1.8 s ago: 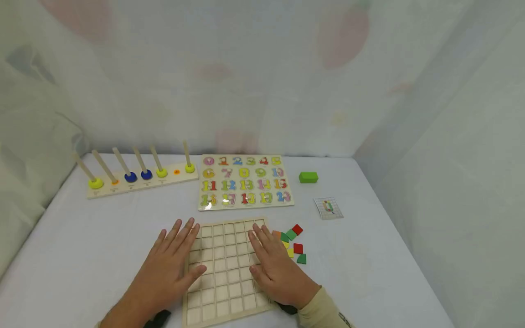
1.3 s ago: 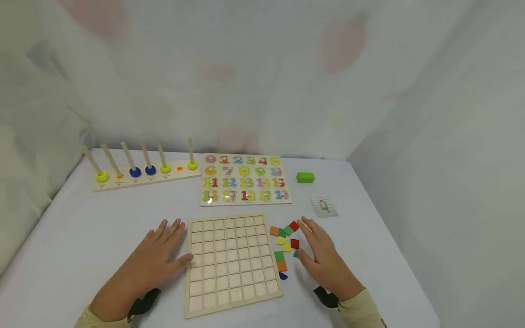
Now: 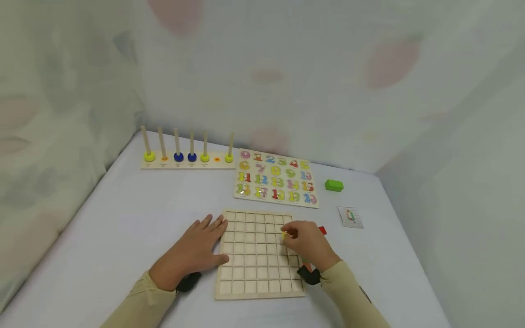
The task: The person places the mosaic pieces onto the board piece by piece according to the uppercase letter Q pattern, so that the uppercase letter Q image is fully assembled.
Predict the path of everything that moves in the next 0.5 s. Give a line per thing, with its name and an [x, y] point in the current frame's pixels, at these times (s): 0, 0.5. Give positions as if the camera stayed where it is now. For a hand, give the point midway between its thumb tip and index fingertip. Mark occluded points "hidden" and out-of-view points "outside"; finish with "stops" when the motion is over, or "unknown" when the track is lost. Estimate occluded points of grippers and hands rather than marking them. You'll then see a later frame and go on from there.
yellow triangle tile: [285, 236] [250, 227]
right hand: [278, 236] [245, 226]

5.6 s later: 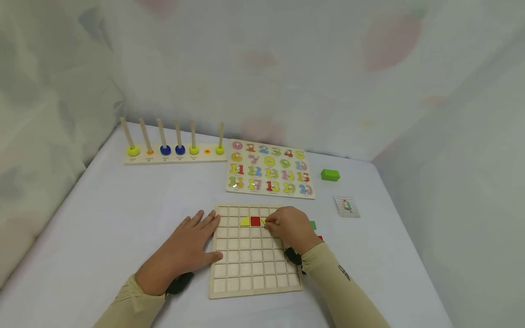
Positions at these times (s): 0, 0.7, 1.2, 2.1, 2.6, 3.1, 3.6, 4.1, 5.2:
orange square tile: [296, 223] [296, 223] [296, 223] [272, 230] [246, 231] stops
orange square tile: [304, 260] [304, 260] [304, 260] [304, 260] [304, 260] [304, 260] [304, 260] [315, 261] [245, 241]
right hand: [259, 228] [278, 224] [299, 228] [264, 235] [240, 239] [300, 239] [299, 262] [305, 267] [307, 218]

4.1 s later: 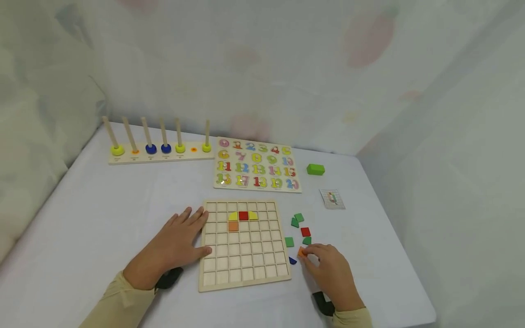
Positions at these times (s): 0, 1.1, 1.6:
orange square tile: [302, 252] [233, 236] [233, 236]
right hand: [292, 259] [293, 211] [292, 220]

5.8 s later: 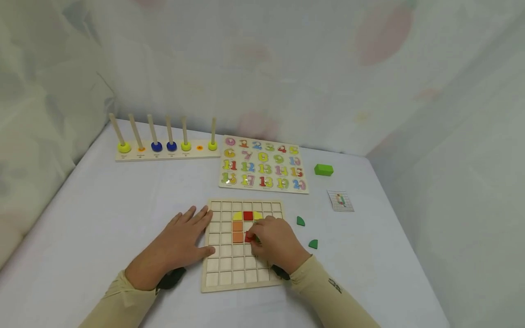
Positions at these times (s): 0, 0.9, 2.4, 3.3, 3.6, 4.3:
red square tile: [249, 237] [250, 248] stops
green quarter-circle tile: [313, 244] hidden [287, 245] [261, 246] stops
right hand: [246, 242] [275, 239] [281, 248] [292, 224] [290, 227] [296, 234]

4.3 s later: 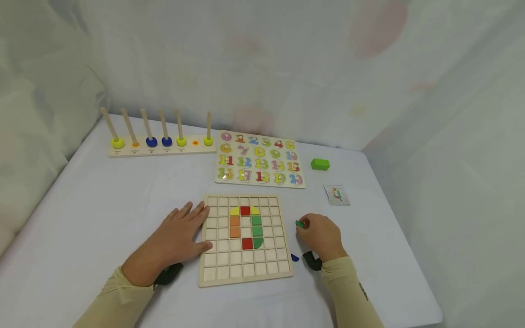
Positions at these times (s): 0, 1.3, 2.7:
green quarter-circle tile: [300, 223] [234, 242] [236, 243]
blue semicircle tile: [294, 258] [294, 258] [262, 253]
right hand: [293, 229] [230, 253] [256, 257]

